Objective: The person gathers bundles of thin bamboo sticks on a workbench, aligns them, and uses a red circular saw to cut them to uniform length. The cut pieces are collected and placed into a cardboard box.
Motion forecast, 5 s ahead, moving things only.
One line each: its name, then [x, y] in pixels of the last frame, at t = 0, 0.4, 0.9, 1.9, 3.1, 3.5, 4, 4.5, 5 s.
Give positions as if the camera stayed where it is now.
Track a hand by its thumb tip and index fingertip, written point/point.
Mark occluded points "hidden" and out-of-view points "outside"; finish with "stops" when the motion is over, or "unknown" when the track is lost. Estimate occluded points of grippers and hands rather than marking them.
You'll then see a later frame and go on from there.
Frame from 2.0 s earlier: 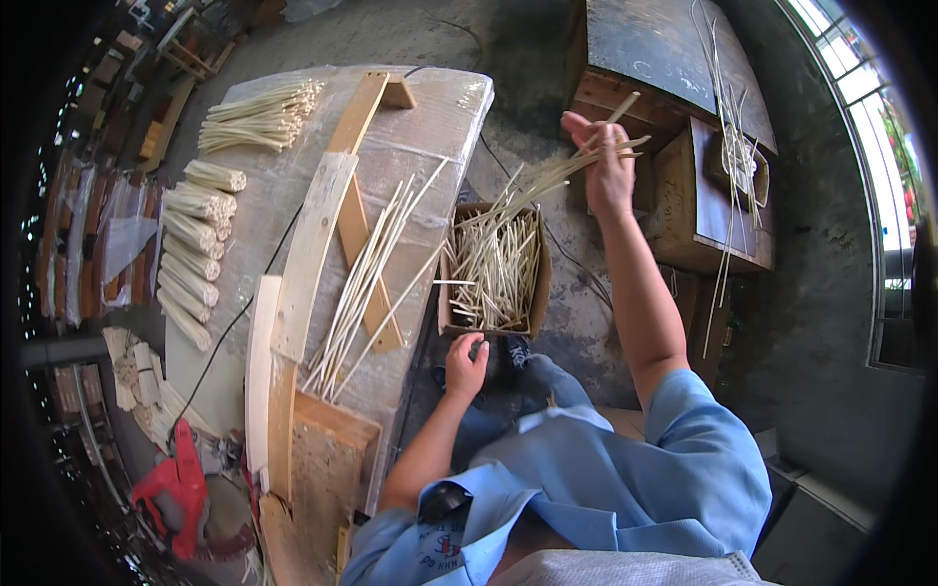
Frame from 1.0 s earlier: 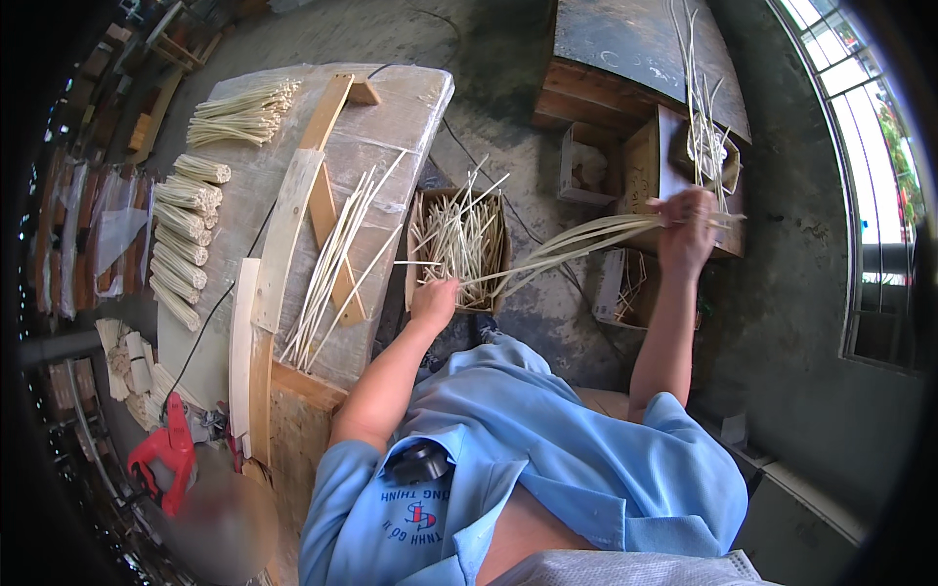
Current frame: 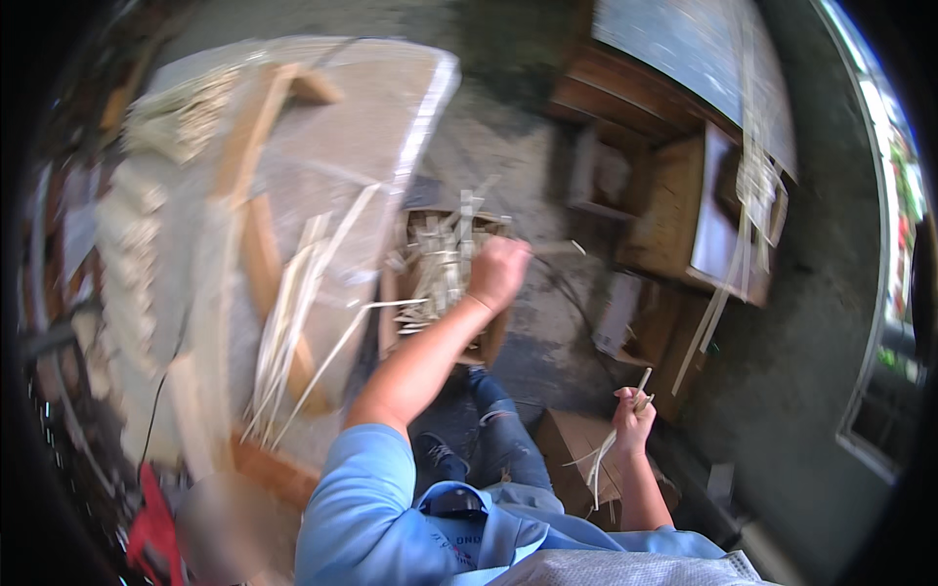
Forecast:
handful of loose bamboo sticks: [608, 442] [547, 427] [432, 530] outside [319, 336] [294, 342] [298, 347] [273, 369] [256, 439]
single bamboo stick: [535, 249] [302, 496] [231, 463] [251, 532] hidden hidden hidden hidden hidden
left hand: [527, 253]/[527, 250] [273, 513]/[288, 500] [228, 483]/[232, 477] [241, 534]/[245, 527] [299, 367]/[301, 359] [264, 374]/[254, 362] [280, 378]/[273, 370] [285, 380]/[254, 366] [313, 519]/[307, 513]
right hand: [627, 387]/[617, 394] [537, 302]/[531, 314] [376, 435]/[387, 430] unknown

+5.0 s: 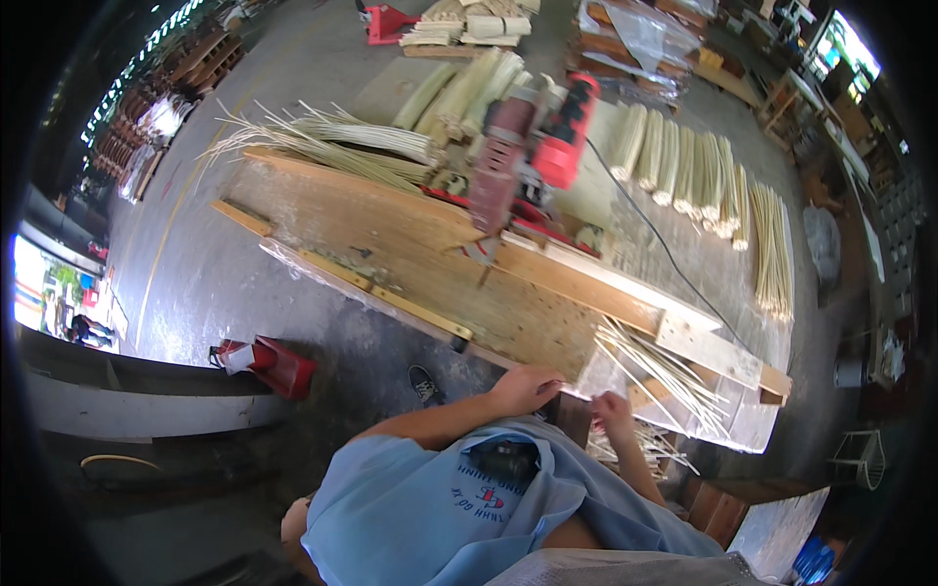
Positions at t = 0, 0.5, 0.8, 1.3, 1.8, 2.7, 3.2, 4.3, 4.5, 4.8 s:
long banded bundle of bamboo sticks: [330, 154] [330, 154] [330, 154] [330, 154] [330, 154] [330, 154] [341, 156] [282, 156] [284, 146] [350, 183]
long curved bundle of pale bamboo sticks: [352, 135] [352, 135] [352, 135] [354, 135] [380, 154] [367, 135] stops
left hand: [558, 389]/[559, 381] [329, 282]/[333, 279] [316, 266]/[321, 265] [313, 232]/[319, 233] [318, 228]/[323, 229] [318, 225]/[324, 226] [320, 223]/[325, 224] [213, 146]/[262, 110] [203, 141]/[258, 85] [194, 248]/[307, 165]
right hand: [592, 396]/[593, 409] [338, 246]/[347, 249] [362, 159]/[373, 154] [384, 140]/[393, 126] [393, 164]/[404, 147] [384, 168]/[386, 163] [364, 163]/[378, 163] [276, 226]/[305, 178] [275, 253]/[319, 190] [350, 278]/[426, 220]

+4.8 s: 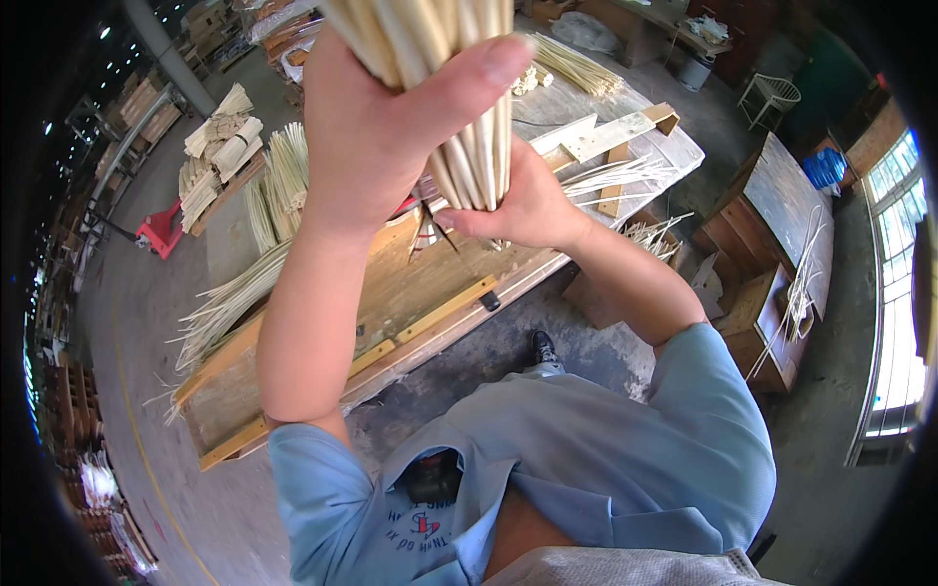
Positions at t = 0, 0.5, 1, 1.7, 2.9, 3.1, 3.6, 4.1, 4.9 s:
long banded bundle of bamboo sticks: [447, 81] [501, 109] [501, 107] [528, 103] [544, 97] [444, 108] [417, 228] [406, 257] [402, 197]
left hand: [489, 46]/[488, 21] [547, 157]/[514, 123] [557, 152]/[526, 125] [568, 146]/[524, 104] [570, 152]/[510, 111] [505, 141]/[465, 108] [258, 254]/[263, 234] [301, 274]/[312, 254] [338, 57]/[376, 28]
right hand: [439, 223]/[447, 143] [505, 230]/[498, 187] [498, 239]/[492, 203] [504, 253]/[498, 231] [505, 261]/[499, 242] [501, 257]/[491, 226] [509, 211]/[492, 184] [456, 235]/[446, 212] [480, 244]/[481, 201]

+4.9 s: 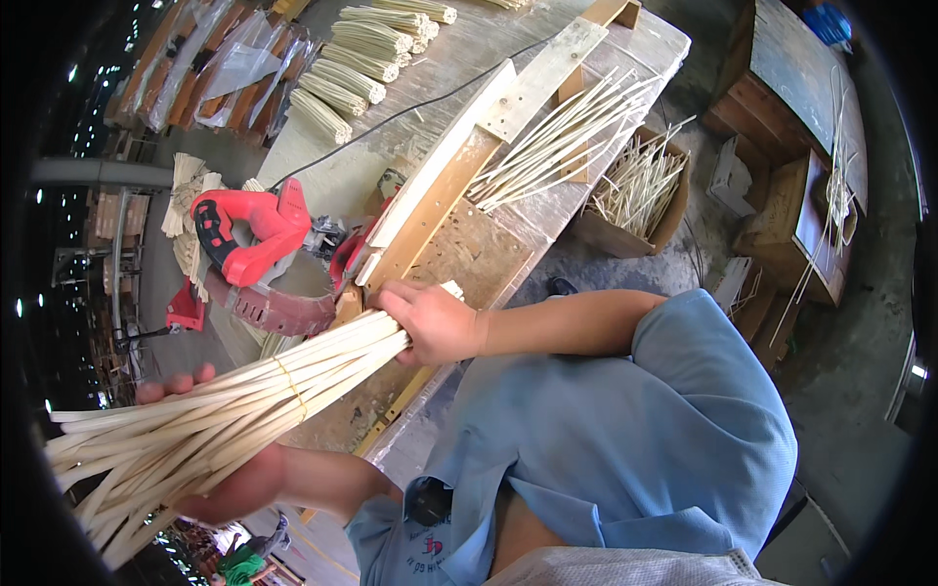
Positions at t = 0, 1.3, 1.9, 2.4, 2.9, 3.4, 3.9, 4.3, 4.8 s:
long banded bundle of bamboo sticks: [293, 390] [387, 318] [383, 273] [388, 267] [393, 268] [381, 277] [409, 224] [396, 231] [385, 260]
left hand: [169, 497]/[139, 393] [352, 362]/[360, 341] [346, 311]/[363, 300] [363, 316]/[375, 312] [372, 310]/[381, 309] [385, 316]/[331, 296] [380, 317]/[334, 308] [368, 322]/[325, 294] [369, 334]/[324, 307]
right hand: [400, 349]/[375, 309] [462, 216]/[425, 204] [442, 231]/[406, 209] [444, 223]/[411, 198] [431, 258]/[393, 232] [427, 253]/[397, 225] [412, 268]/[366, 239] [378, 260]/[352, 238] [402, 280]/[367, 243]

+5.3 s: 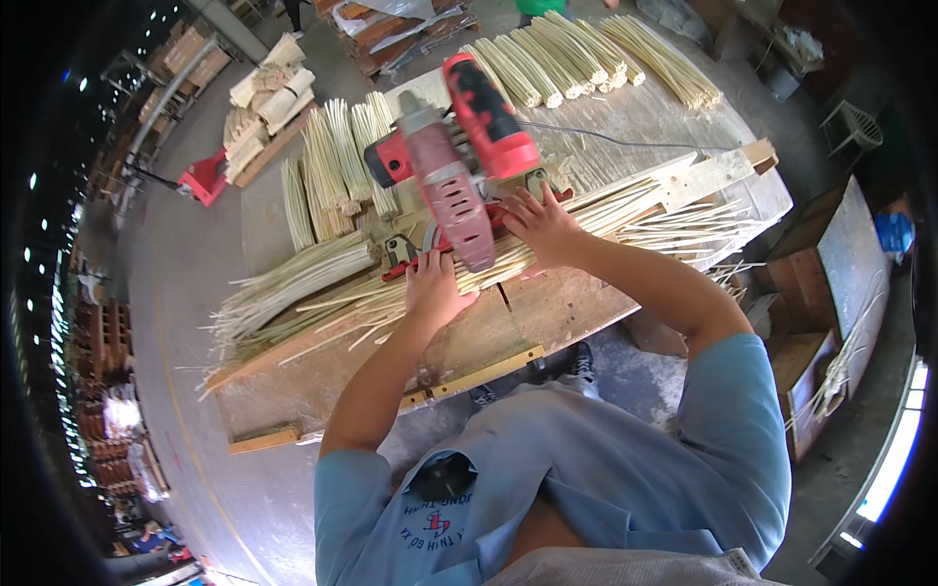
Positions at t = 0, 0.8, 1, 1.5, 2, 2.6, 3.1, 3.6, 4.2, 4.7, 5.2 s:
long banded bundle of bamboo sticks: [506, 256] [481, 268] [482, 278] [484, 276] [477, 280] [518, 265] [521, 265] [521, 272] [517, 258] [483, 280] [517, 261]
left hand: [472, 297]/[444, 267] [488, 278]/[462, 253] [481, 277]/[463, 255] [487, 283]/[457, 254] [463, 313]/[435, 265] [463, 319]/[446, 266] [464, 309]/[441, 269] [464, 303]/[444, 273] [456, 304]/[440, 267] [456, 301]/[441, 272] [451, 291]/[438, 269]
right hand: [528, 272]/[512, 215] [525, 277]/[503, 249] [531, 283]/[511, 250] [526, 276]/[507, 246] [531, 278]/[518, 238] [528, 278]/[517, 239] [527, 281]/[510, 237] [524, 285]/[505, 238] [525, 272]/[518, 235] stops

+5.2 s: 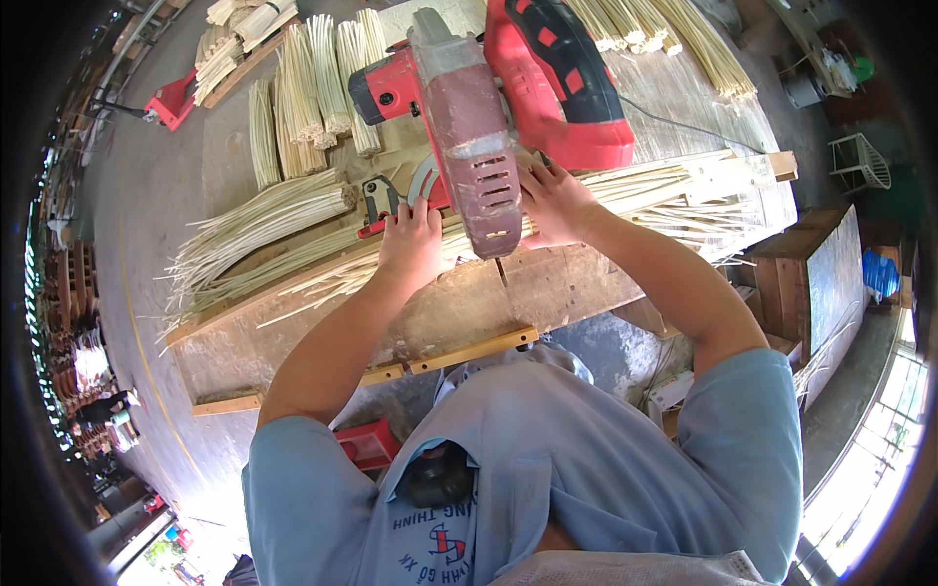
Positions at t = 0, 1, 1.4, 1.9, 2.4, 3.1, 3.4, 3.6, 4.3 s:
long banded bundle of bamboo sticks: [520, 224] [507, 228] [506, 232] [502, 221] [514, 222] [509, 225] [507, 224] [490, 223] [479, 228]
red circular miter saw: [476, 120] [476, 120] [476, 120] [476, 120] [476, 120] [476, 120] [476, 120] [455, 128] [483, 147]
left hand: [441, 248]/[428, 223] [452, 253]/[431, 217] [446, 260]/[425, 230] [448, 250]/[428, 214] [453, 258]/[430, 219] [451, 244]/[432, 215] [459, 250]/[437, 212] [456, 248]/[435, 210] [467, 245]/[448, 207]
right hand: [526, 239]/[525, 196] [530, 234]/[529, 192] [522, 245]/[519, 197] [522, 240]/[518, 191] [527, 240]/[527, 195] [529, 229]/[524, 179] [643, 72]/[621, 87] outside/[528, 28] [546, 30]/[573, 45]

